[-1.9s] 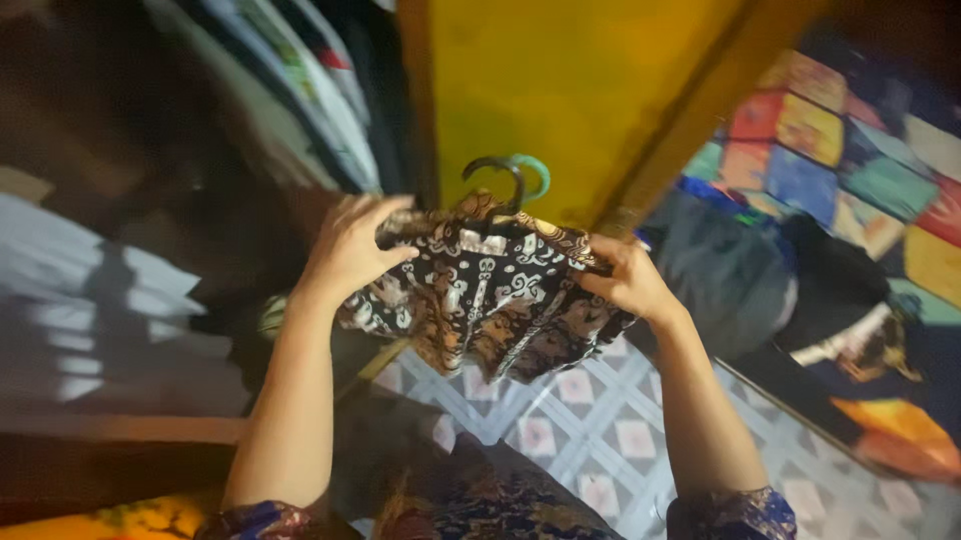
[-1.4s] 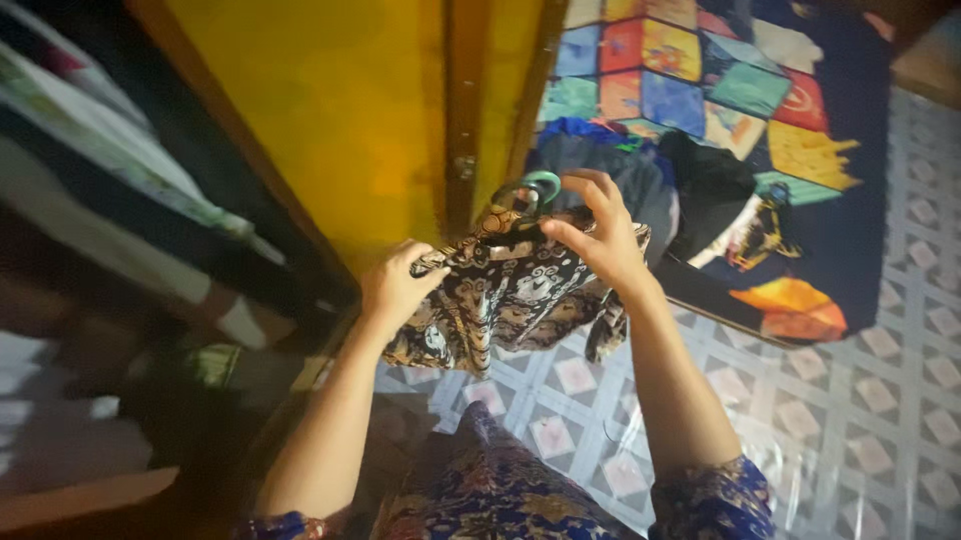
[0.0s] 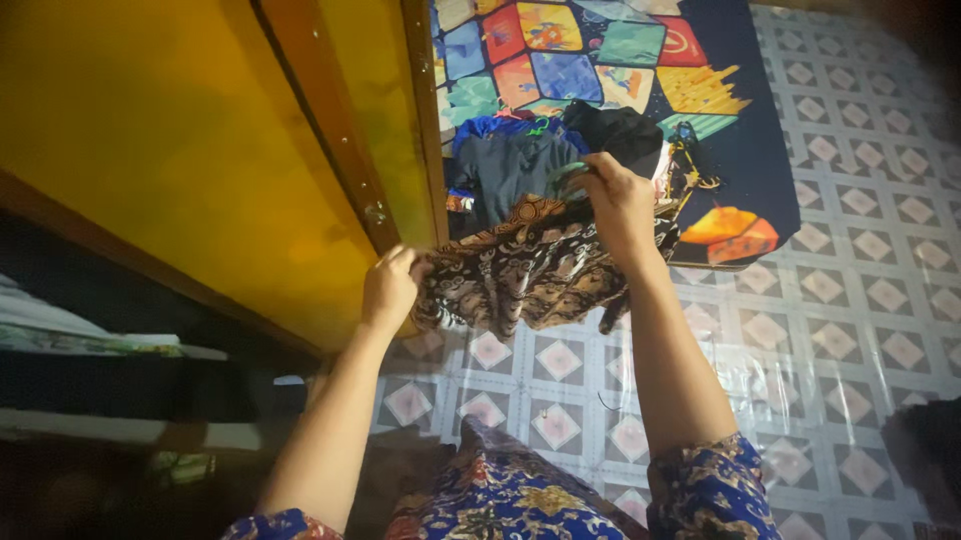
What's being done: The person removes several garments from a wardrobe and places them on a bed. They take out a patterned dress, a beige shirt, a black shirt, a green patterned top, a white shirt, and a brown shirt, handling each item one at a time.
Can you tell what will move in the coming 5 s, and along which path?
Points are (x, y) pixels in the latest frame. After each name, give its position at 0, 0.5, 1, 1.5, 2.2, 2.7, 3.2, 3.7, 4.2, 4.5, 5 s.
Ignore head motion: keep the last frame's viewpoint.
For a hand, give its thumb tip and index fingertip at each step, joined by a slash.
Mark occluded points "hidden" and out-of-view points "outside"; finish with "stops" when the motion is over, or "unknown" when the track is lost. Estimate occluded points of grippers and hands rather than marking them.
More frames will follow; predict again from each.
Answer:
brown and black batik garments on hangers: (526, 270) (515, 284) (530, 294) (548, 302) (551, 257) (541, 232) (363, 405) stops
left hand: (428, 262)/(416, 260) (411, 279)/(408, 275) (455, 277)/(455, 255) (476, 278)/(467, 252) (451, 264)/(439, 237) (452, 239)/(441, 209) (445, 253)/(427, 222) (439, 324)/(414, 301) (336, 458)/(287, 457) outside outside
right hand: (584, 176)/(584, 164) (584, 181)/(585, 168) (582, 200)/(582, 187) (619, 260)/(618, 236) (593, 224)/(595, 210) (576, 165)/(585, 131) (526, 225)/(524, 186) (490, 282)/(471, 245) (382, 405)/(344, 372) (335, 499)/(288, 474) outside

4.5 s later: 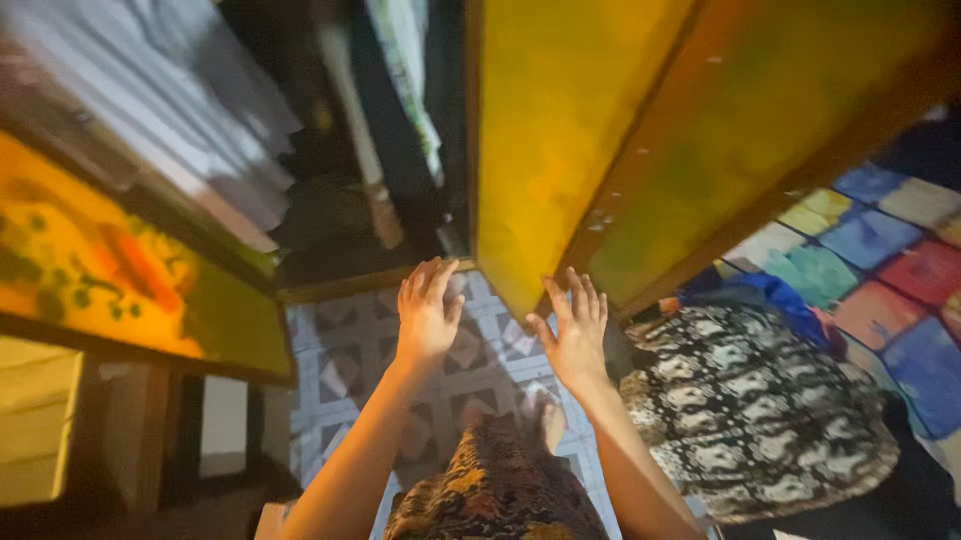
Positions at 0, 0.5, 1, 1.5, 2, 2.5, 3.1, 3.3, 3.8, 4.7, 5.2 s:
olive-beige collared jacket on black hanger: (357, 127) (357, 127) (357, 127) (357, 127) (357, 127) outside outside (394, 57) (455, 147) (519, 318) (533, 331)
left hand: (460, 297)/(453, 261) (391, 248)/(385, 209) (351, 135)/(340, 88) (331, 49)/(323, 5) (334, 31)/outside (336, 27)/outside (341, 14)/outside (348, 10)/outside (433, 83)/(433, 61) (522, 242)/(530, 228) (532, 228)/(550, 221)
right hand: (530, 316)/(547, 276) (467, 256)/(483, 217) (404, 120)/(422, 76) outside outside outside outside (473, 50)/(480, 56) (527, 191)/(537, 192) (573, 342)/(601, 345) (600, 374)/(616, 381)

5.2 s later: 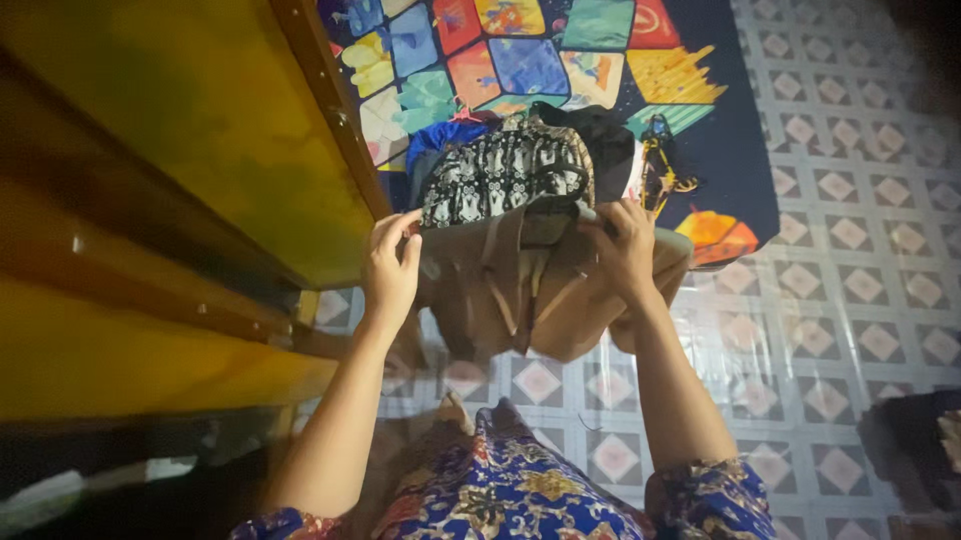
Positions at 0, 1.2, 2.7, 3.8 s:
olive-beige collared jacket on black hanger: (526, 278) (495, 230) (463, 266) (463, 266)
left hand: (415, 238)/(415, 215) (405, 229)/(396, 200) (333, 417)/(300, 400) outside
right hand: (583, 228)/(595, 217) (535, 152)/(538, 119) (383, 361)/(345, 327) (173, 487)/(111, 467)

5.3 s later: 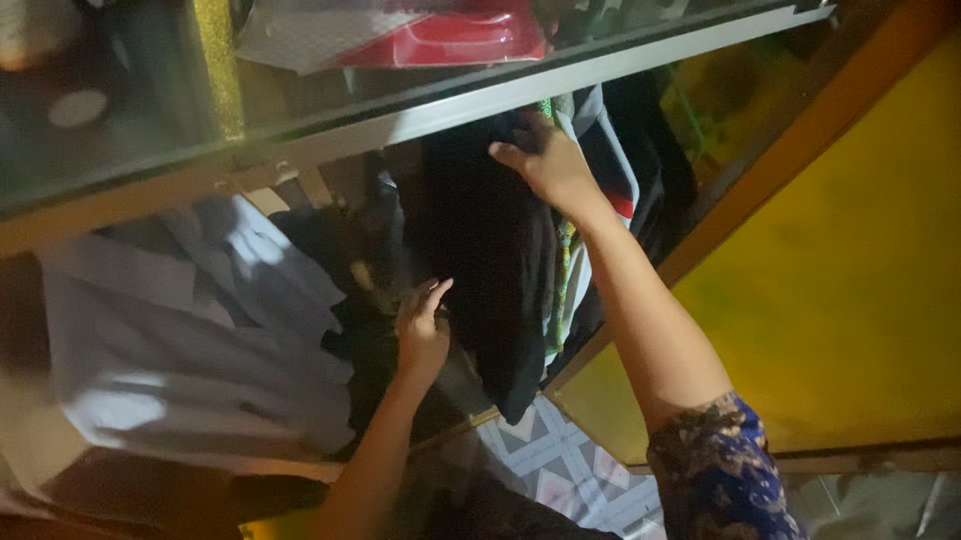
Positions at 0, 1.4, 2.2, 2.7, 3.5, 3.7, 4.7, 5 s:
black shirts on hangers: (493, 255) (554, 292) (632, 348) (727, 401) (855, 479) (888, 500) (947, 501) (953, 480)
left hand: (438, 314)/(448, 280) (439, 315)/(450, 280) (543, 282)/(551, 237) (643, 345)/(661, 298) (768, 407)/(763, 370) (789, 419)/(793, 376) (792, 420)/(805, 386) (788, 416)/(803, 384)
right hand: (495, 149)/(522, 110) (570, 195)/(572, 166) (667, 346)/(665, 316) (785, 426)/(776, 386) (943, 496)/outside outside outside outside

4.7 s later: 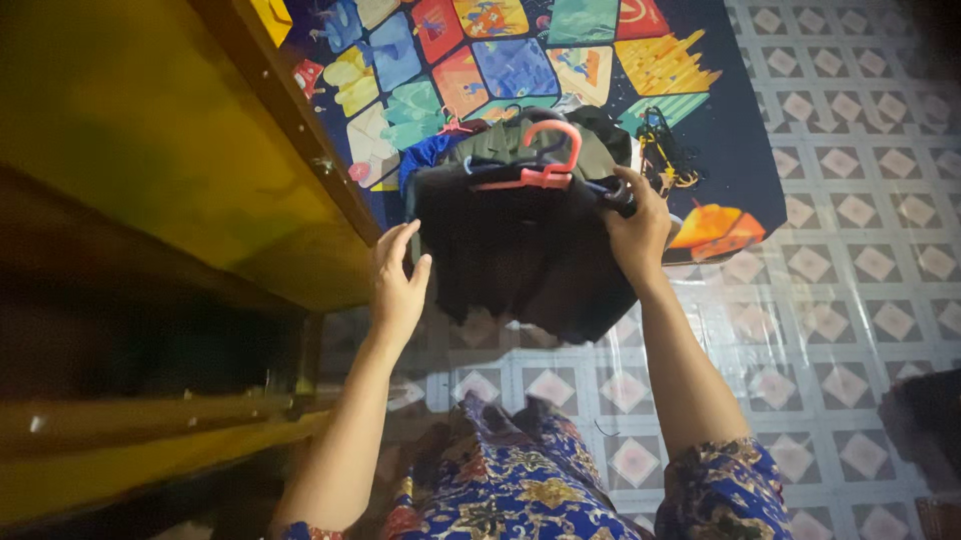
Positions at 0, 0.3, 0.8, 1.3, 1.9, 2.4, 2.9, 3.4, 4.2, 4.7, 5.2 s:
black shirts on hangers: (518, 255) (521, 230) (522, 237) (518, 249) (510, 294) stops
left hand: (426, 257)/(414, 222) (427, 252)/(415, 219) (441, 247)/(428, 213) (439, 245)/(427, 211) (431, 265)/(414, 231) (411, 306)/(389, 277) (330, 381)/(297, 360) (267, 452)/(201, 451) outside outside outside
right hand: (605, 207)/(619, 169) (613, 185)/(624, 147) (591, 190)/(610, 160) (580, 196)/(587, 169) (529, 254)/(531, 212) (492, 275)/(484, 235) (408, 323)/(386, 290) (329, 405)/(290, 377) (123, 504)/(52, 487) outside outside

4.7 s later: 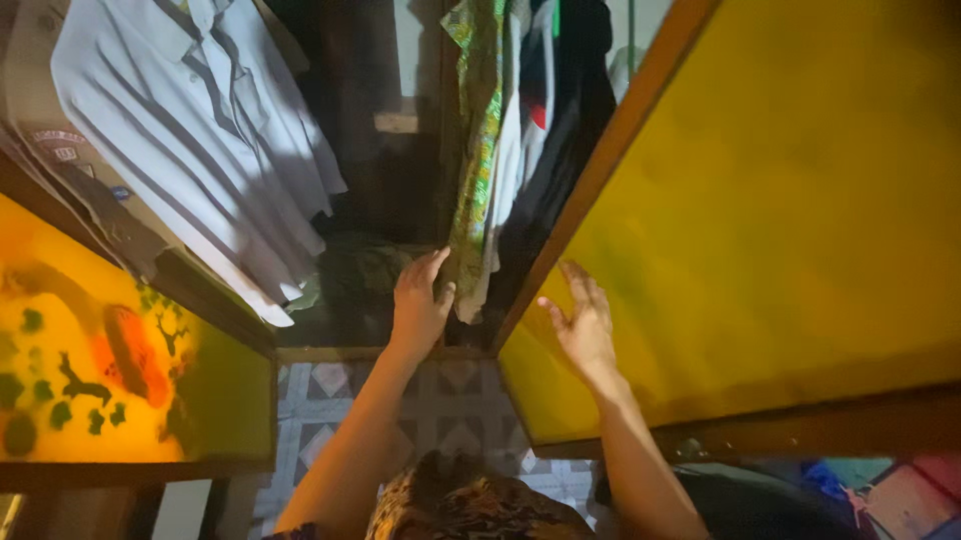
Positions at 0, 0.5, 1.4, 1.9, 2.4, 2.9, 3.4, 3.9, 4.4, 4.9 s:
green patterned top on green hanger: (478, 158) (478, 158) (519, 162) (512, 168) (518, 190) (503, 272) (512, 326) (541, 378) (584, 456) (606, 469)
pale grey-beige shirt on pink hanger: (506, 165) (506, 165) (557, 210) (557, 201) (560, 246) (564, 227) (577, 307) (616, 365) (680, 437) (754, 505)
left hand: (448, 285)/(445, 249) (425, 230)/(425, 196) (411, 201)/(415, 172) (410, 201)/(416, 175) (415, 200)/(421, 173) (443, 178)/(449, 129) (484, 221)/(525, 197) (530, 270)/(568, 272) (598, 350)/(620, 351) (625, 376)/(651, 376)
right hand: (543, 300)/(565, 260) (515, 157)/(525, 125) (549, 61)/(556, 53) (537, 48)/(553, 47) (548, 115)/(563, 112) (543, 247)/(550, 237) (578, 308)/(583, 291) (661, 386)/(672, 372) (763, 496)/(780, 486) outside

